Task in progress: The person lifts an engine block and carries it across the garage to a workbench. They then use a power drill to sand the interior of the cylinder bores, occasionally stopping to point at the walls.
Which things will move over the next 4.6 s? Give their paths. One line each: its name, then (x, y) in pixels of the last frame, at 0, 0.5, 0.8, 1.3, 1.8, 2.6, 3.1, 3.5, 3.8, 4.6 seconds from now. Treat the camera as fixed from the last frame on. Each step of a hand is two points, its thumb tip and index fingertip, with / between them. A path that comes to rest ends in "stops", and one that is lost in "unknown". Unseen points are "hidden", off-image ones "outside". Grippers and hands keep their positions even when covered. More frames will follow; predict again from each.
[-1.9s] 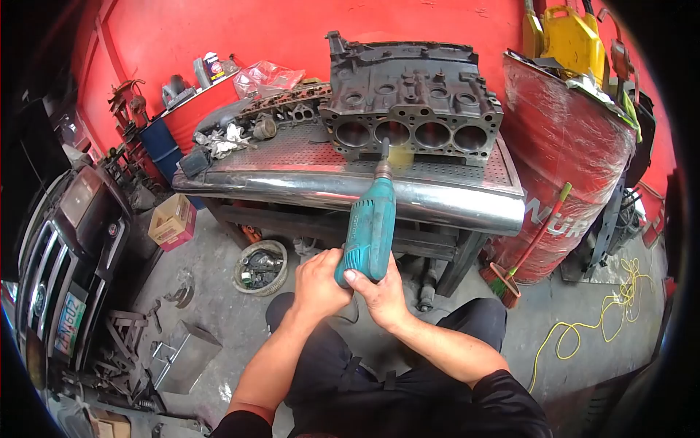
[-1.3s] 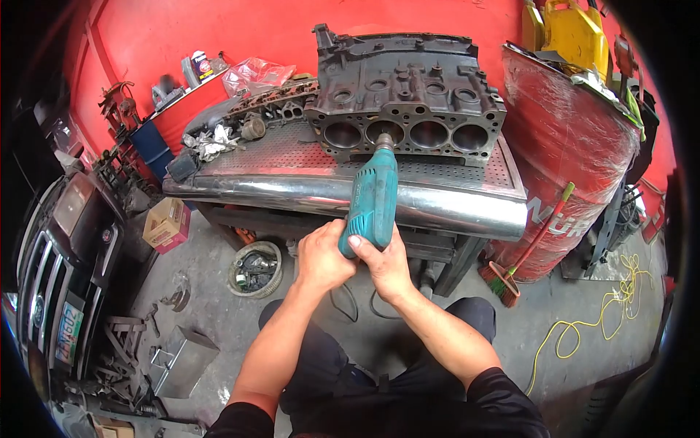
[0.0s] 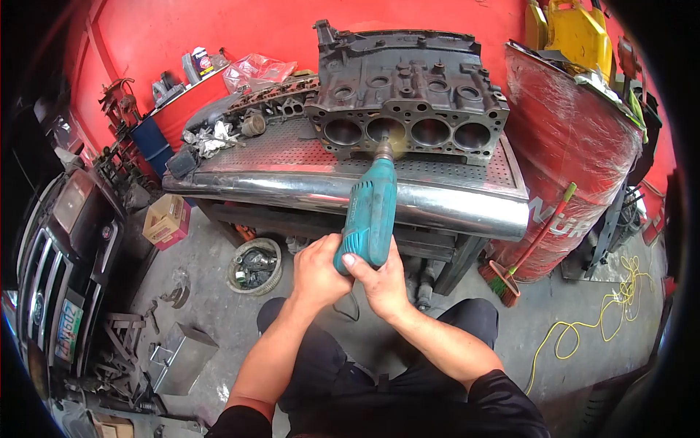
teal power drill with sanding attachment: (371, 211) (375, 192) (367, 223) (371, 208) (373, 195) (372, 208) (374, 194) (367, 241) (371, 216) (379, 166)
left hand: (352, 262)/(343, 248) (360, 248)/(349, 233) (348, 275)/(341, 260) (353, 263)/(344, 247) (357, 251)/(347, 237) (355, 261)/(346, 247) (360, 250)/(350, 235) (347, 291)/(341, 278) (356, 270)/(347, 257) (368, 214)/(355, 202)
right hand: (344, 257)/(362, 227) (352, 235)/(367, 211) (340, 271)/(360, 238) (345, 256)/(364, 226) (350, 241)/(366, 213) (346, 255)/(364, 224) (351, 240)/(367, 214) (338, 295)/(362, 254) (348, 266)/(365, 233) (361, 195)/(374, 180)

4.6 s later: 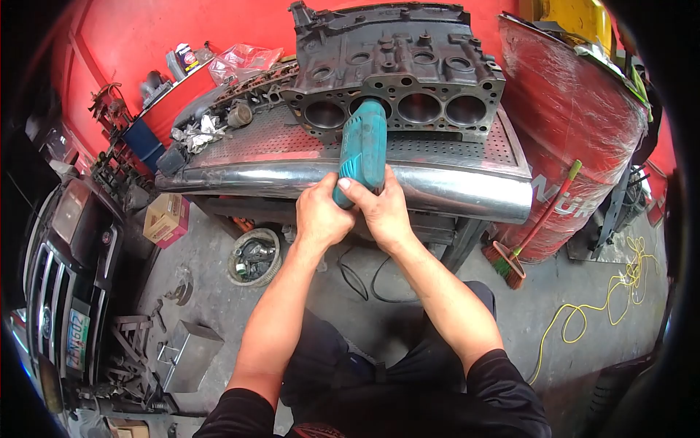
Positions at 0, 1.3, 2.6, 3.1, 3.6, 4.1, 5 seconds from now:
teal power drill with sanding attachment: (363, 148) (356, 196) (369, 141) (358, 209) (363, 182) (365, 148) (352, 199)
left hand: (356, 201)/(341, 188) (340, 251)/(336, 235) (353, 188)/(343, 170) (340, 255)/(332, 239) (349, 237)/(341, 220) (355, 196)/(343, 180) (340, 250)/(331, 228)
right hand: (343, 181)/(359, 164) (329, 251)/(354, 212) (352, 164)/(356, 159) (328, 254)/(347, 223) (337, 226)/(355, 200) (346, 172)/(356, 163) (327, 243)/(345, 214)

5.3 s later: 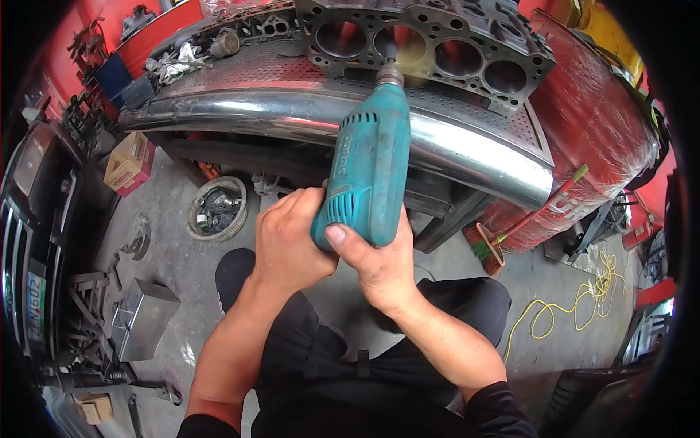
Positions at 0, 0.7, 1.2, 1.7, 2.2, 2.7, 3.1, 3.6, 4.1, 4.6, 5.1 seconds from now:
teal power drill with sanding attachment: (370, 162) (385, 104) (388, 76) (371, 140) (368, 166) (385, 107) (388, 80) (384, 105) (354, 198) (374, 126) (384, 105)
left hand: (333, 227)/(329, 205) (356, 174)/(343, 153) (365, 136)/(348, 116) (333, 209)/(329, 188) (334, 237)/(329, 212) (354, 177)/(348, 150) (364, 141)/(349, 119) (354, 172)/(343, 150) (326, 268)/(316, 236) (346, 201)/(341, 178) (361, 183)/(341, 153)
right hand: (325, 230)/(357, 179) (353, 148)/(373, 126) (362, 99)/(374, 96) (326, 208)/(364, 158) (322, 241)/(362, 182) (351, 154)/(374, 128) (365, 105)/(378, 97) (351, 148)/(375, 125) (306, 277)/(349, 217) (338, 184)/(371, 150) (376, 131)/(364, 137)

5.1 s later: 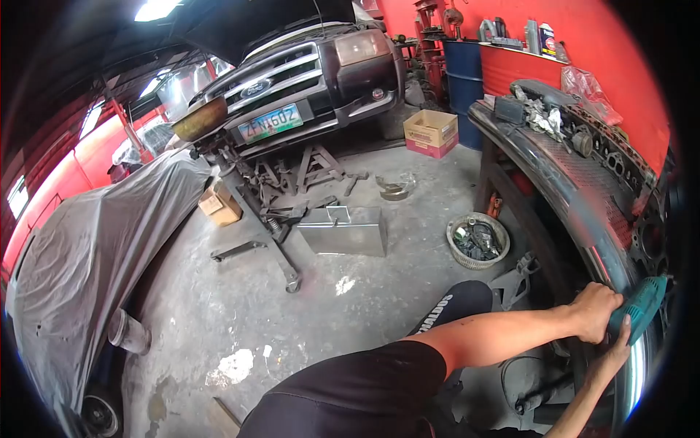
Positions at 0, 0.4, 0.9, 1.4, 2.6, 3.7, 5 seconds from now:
teal power drill with sanding attachment: (640, 307) (625, 327) (607, 335) (639, 307) (622, 325) (642, 306) (486, 193)
left hand: (598, 337)/(606, 310) (580, 348)/(591, 328) (564, 353)/(577, 338) (601, 329)/(607, 314) (581, 345)/(587, 332) (606, 333)/(614, 313) (492, 236)/(501, 209)
right hand: (629, 318)/(619, 313) (602, 338)/(606, 330) (574, 347)/(600, 343) (619, 318)/(629, 317) (594, 340)/(616, 337) (625, 317)/(632, 316) (581, 313)/(612, 289)

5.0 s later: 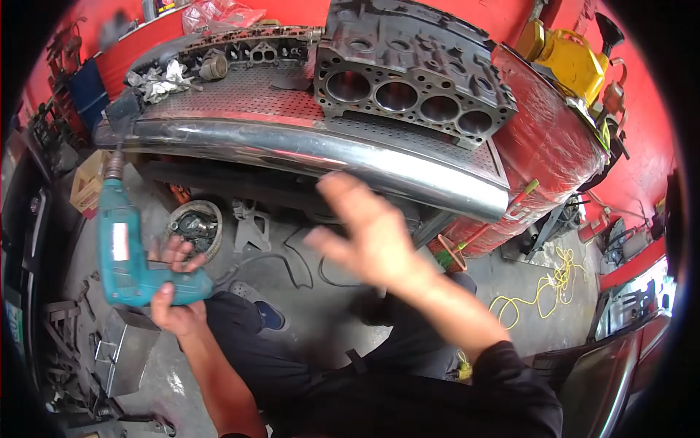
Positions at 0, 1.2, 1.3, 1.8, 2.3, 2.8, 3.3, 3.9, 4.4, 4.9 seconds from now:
teal power drill with sanding attachment: (126, 252) (124, 222) (124, 219) (118, 229) (114, 236) (115, 229) (329, 255) (471, 241) (463, 241) (463, 240)
left hand: (166, 284)/(155, 238) (169, 246)/(150, 207) (170, 245)/(152, 206) (163, 256)/(148, 216) (155, 261)/(139, 226) (172, 259)/(153, 216) (324, 288)/(309, 253) (356, 114)/(383, 87) (354, 106)/(383, 86) (359, 97)/(381, 85)
right hand: (318, 239)/(330, 183) (410, 92)/(409, 85) (414, 94)/(408, 82) (435, 129)/(411, 97) (436, 129)/(414, 99) (328, 207)/(336, 167) (316, 278)/(338, 219) (480, 254)/(454, 211) (473, 255)/(445, 214) (472, 256)/(444, 212)

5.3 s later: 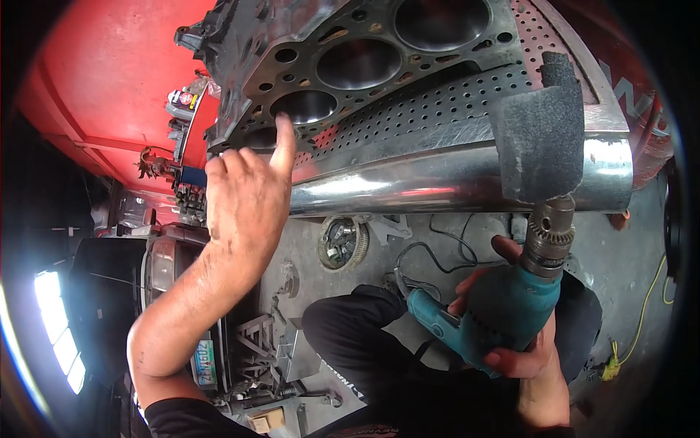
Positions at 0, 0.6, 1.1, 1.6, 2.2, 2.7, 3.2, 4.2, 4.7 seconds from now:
teal power drill with sanding attachment: (507, 311) (532, 324) (610, 321) (603, 309) (615, 313) hidden hidden hidden (608, 343)
left hand: (264, 177)/(277, 126) (319, 336)/(298, 321) (312, 335)/(300, 323) (314, 339)/(303, 327) (315, 338)/(303, 326) (312, 312)/(294, 291) (319, 142)/(312, 83) (274, 167)/(283, 89) (305, 160)/(303, 85)
right hand: (490, 360)/(498, 235) (525, 371)/(550, 233) (639, 342)/(628, 216) (628, 326)/(613, 238) (645, 333)/(628, 245) unknown

